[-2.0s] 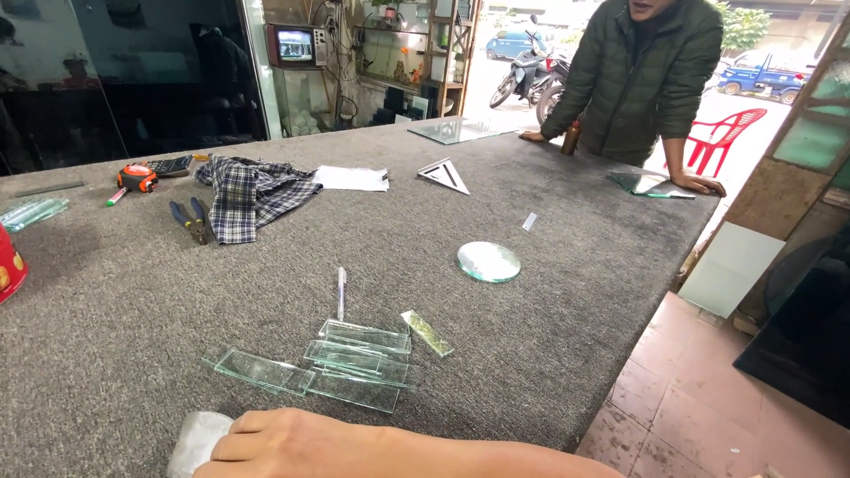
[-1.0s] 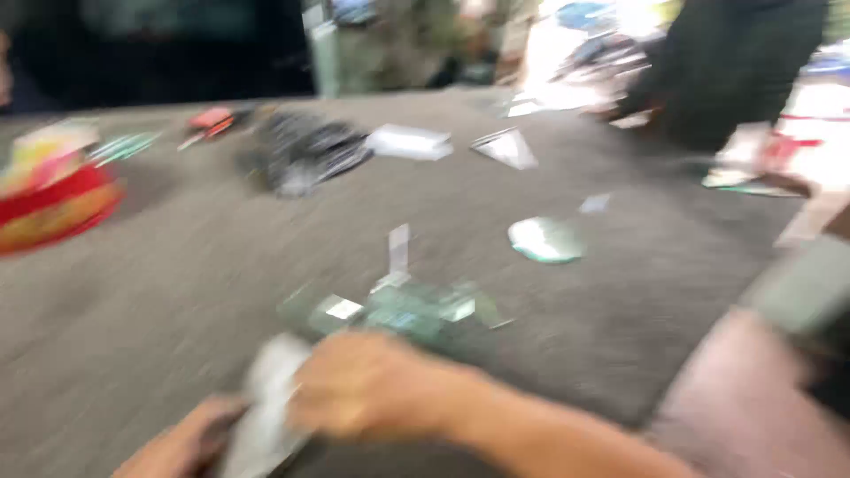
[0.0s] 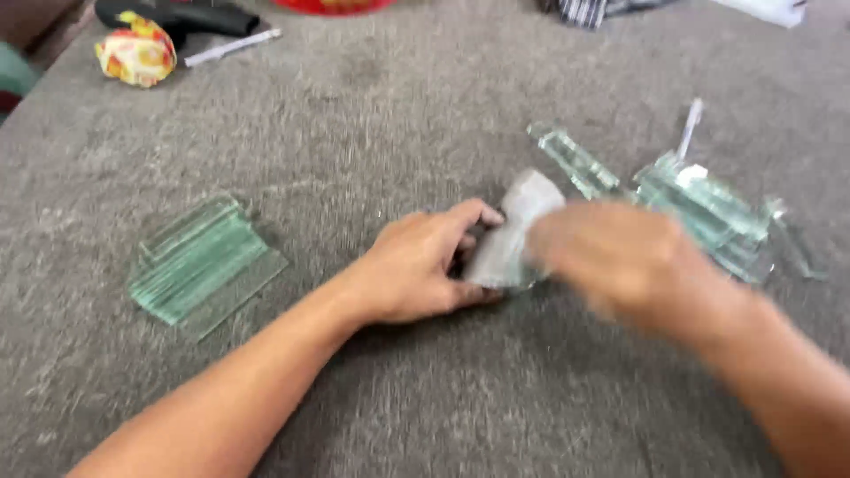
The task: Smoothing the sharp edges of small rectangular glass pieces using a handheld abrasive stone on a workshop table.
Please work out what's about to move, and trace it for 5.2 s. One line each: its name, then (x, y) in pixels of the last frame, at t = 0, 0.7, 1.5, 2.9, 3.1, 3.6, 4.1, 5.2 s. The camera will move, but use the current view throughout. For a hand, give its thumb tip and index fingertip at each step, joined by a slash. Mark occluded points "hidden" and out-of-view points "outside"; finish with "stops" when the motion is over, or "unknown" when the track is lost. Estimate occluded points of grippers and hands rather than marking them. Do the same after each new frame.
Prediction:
folded gray abrasive disc: (513, 234) (516, 224) (516, 229) (509, 230) (521, 235) (529, 244) stops
small rectangular glass strip: (531, 270) (547, 223) (579, 239) (577, 236) (604, 238) (605, 238) (558, 273) hidden
left hand: (495, 297)/(497, 227) (494, 299)/(495, 226) (492, 293)/(498, 229) (489, 298)/(495, 232) (495, 296)/(500, 231) (499, 305)/(508, 244) (501, 308)/(507, 249) (494, 307)/(504, 238)
right hand: (578, 234)/(546, 246) (589, 210)/(552, 220) (593, 256)/(542, 233) (574, 264)/(541, 239) (598, 247)/(595, 241) (622, 219)/(584, 227) (552, 236)/(546, 242) (588, 227)/(584, 243)

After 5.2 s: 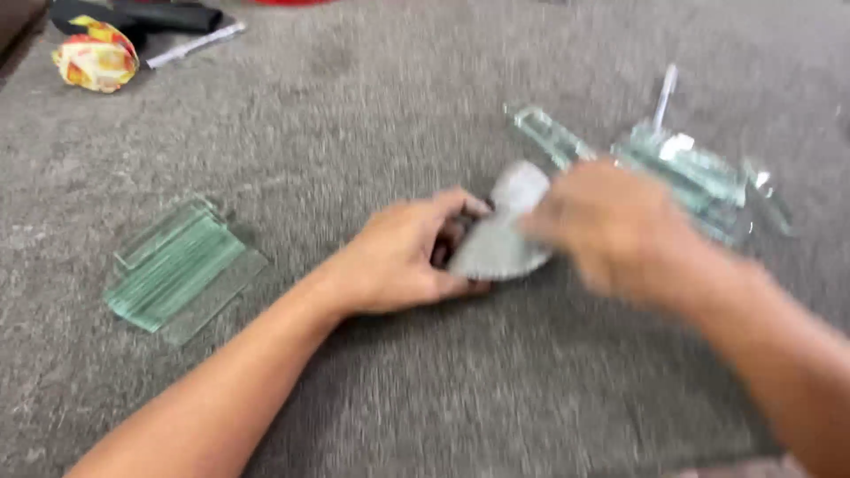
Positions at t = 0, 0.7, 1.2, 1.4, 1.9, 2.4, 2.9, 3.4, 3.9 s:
folded gray abrasive disc: (503, 228) (488, 195) (483, 208) (484, 212) (490, 200) (489, 203) (492, 205) (484, 203) (503, 209)
small rectangular glass strip: hidden (535, 209) (520, 238) (529, 226) (554, 194) (551, 194) (545, 194) (513, 222) (563, 142)
left hand: (476, 289)/(483, 220) (457, 261)/(464, 201) (462, 263)/(459, 206) (460, 265)/(459, 208) (468, 267)/(461, 207) (465, 268)/(460, 208) (463, 268)/(463, 212) (466, 266)/(462, 208) (451, 271)/(475, 217)
right hand: (565, 203)/(563, 220) (547, 221)/(513, 194) (526, 217)/(528, 221) (527, 221)/(506, 203) (549, 204)/(521, 176) (545, 214)/(527, 154) (541, 211)/(520, 188) (526, 229)/(503, 203) (564, 177)/(547, 123)

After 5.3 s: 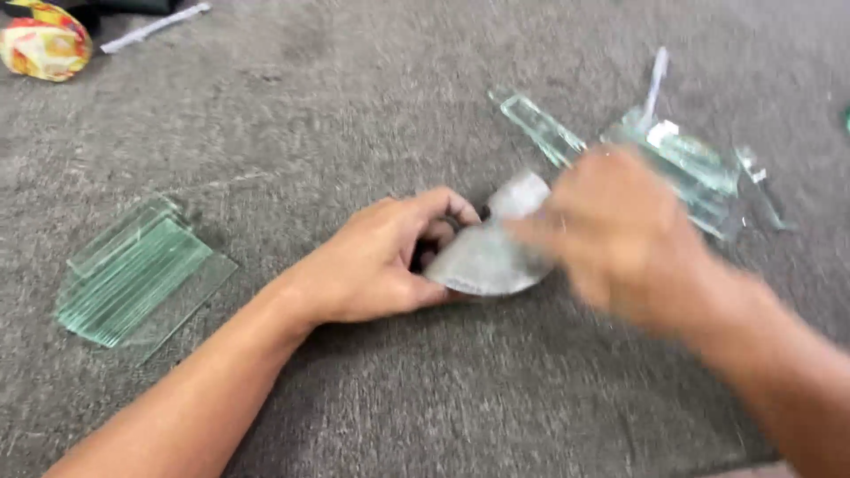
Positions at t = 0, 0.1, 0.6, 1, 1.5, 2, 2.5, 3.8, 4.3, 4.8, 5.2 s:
folded gray abrasive disc: (495, 243) (499, 242) (504, 234) (490, 208) (478, 204) (489, 204) (490, 208) (479, 217) (491, 227) stops
small rectangular glass strip: hidden hidden (532, 194) (530, 188) (530, 212) (596, 147) (608, 151) hidden hidden (538, 194) (532, 239)
left hand: (471, 293)/(478, 238) (465, 292)/(478, 235) (452, 289)/(472, 224) (456, 276)/(459, 209) (457, 282)/(457, 209) (457, 280)/(458, 208) (458, 281)/(459, 210) (459, 291)/(460, 222) (456, 297)/(463, 224) (455, 288)/(464, 219) (452, 284)/(466, 220)
right hand: (548, 218)/(513, 229) (555, 208)/(516, 219) (593, 181)/(539, 175) (567, 190)/(522, 175) (537, 233)/(519, 214) (582, 166)/(580, 156) (595, 173)/(611, 169) (524, 225)/(500, 221) (547, 229)/(501, 219) (572, 202)/(525, 183) (539, 224)/(527, 223)

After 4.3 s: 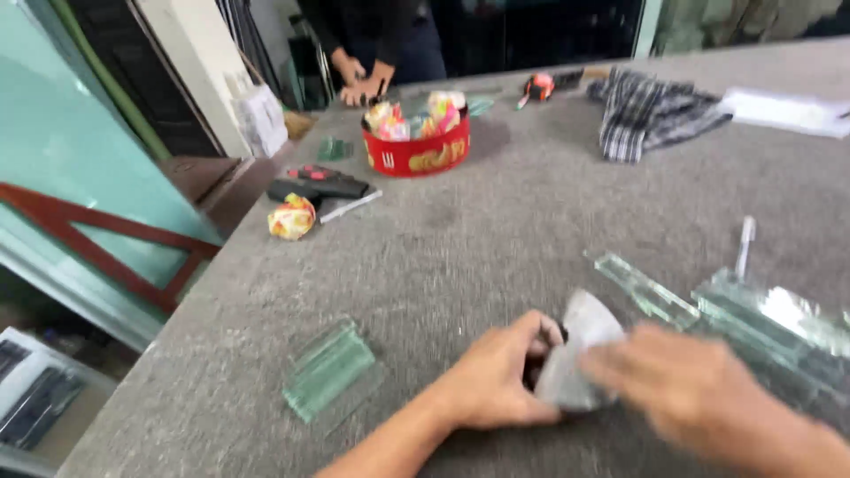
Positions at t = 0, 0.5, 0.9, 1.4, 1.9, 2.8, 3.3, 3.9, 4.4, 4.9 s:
folded gray abrasive disc: (578, 353) (584, 350) (587, 350) (582, 342) (536, 356) (604, 343) (576, 345) (604, 336) (609, 330) (609, 330)
small rectangular glass strip: hidden (616, 330) (615, 367) (610, 352) (606, 337) (606, 331) (606, 328) (657, 328) (507, 263) (524, 269)
left hand: (549, 410)/(554, 349) (548, 402)/(555, 344) (546, 398)/(557, 345) (537, 403)/(548, 344) (502, 413)/(493, 354) (566, 410)/(559, 349) (541, 411)/(536, 338) (563, 342)/(553, 328) (514, 278)/(516, 288) (532, 292)/(526, 299)
right hand: (630, 360)/(587, 348) (648, 338)/(604, 320) (619, 354)/(609, 352) (618, 356)/(595, 338) (578, 345)/(569, 331) (666, 363)/(600, 347) (615, 344)/(616, 337) (646, 334)/(652, 325) outside outside

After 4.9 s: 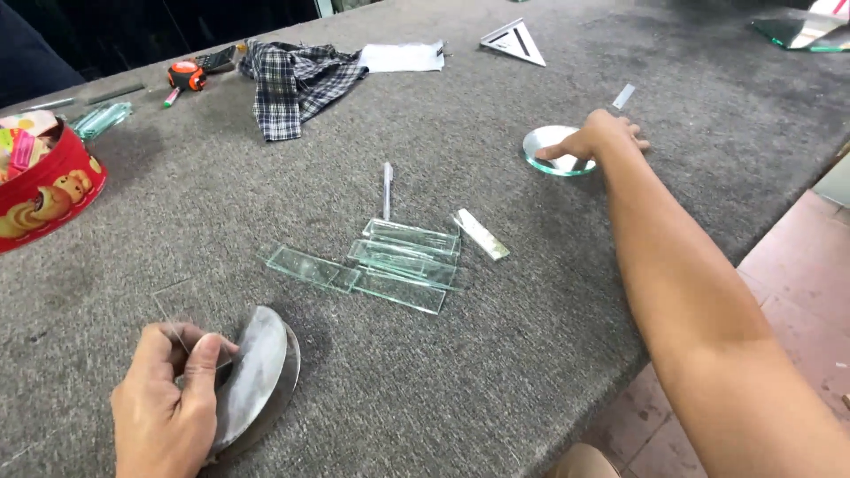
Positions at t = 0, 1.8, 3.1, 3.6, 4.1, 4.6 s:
folded gray abrasive disc: (256, 378) (256, 378) (256, 378) (256, 378) (262, 370) (273, 348)
small rectangular glass strip: (193, 323) hidden (297, 338) (312, 314) (339, 308) (340, 292)
round glass disc: (560, 150) (582, 106) (479, 150) stops
right hand: (537, 154)/(602, 125) (593, 79)/(603, 83) (316, 313)/(283, 325) (313, 330)/(303, 321) (338, 304)/(341, 296) (338, 307)/(330, 304)

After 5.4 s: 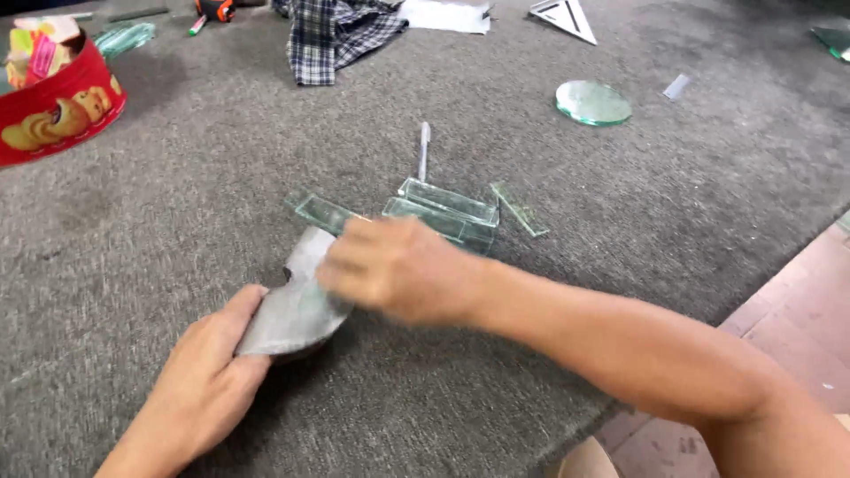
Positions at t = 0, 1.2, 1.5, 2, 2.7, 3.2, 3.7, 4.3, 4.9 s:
folded gray abrasive disc: (300, 303) (308, 299) (301, 298) (311, 306) (321, 297) (325, 307) (322, 298) stops
small rectangular glass strip: (327, 308) (309, 354) (316, 340) (328, 318) (343, 290) (348, 311) (394, 245) (334, 297) (325, 281)
left hand: (264, 353)/(272, 329) (274, 357)/(283, 332) (267, 356)/(278, 309) (277, 353)/(280, 329) (283, 343)/(283, 327) (276, 358)/(279, 333) (279, 353)/(284, 327) (307, 338)/(289, 324) (297, 348)/(285, 324)
right hand: (334, 284)/(331, 285) (328, 311)/(320, 312) (326, 297)/(321, 300) (352, 283)/(338, 286) (357, 289)/(340, 281) (373, 309)/(341, 291) (377, 254)/(388, 256) (341, 286)/(330, 287) (367, 261)/(339, 274)

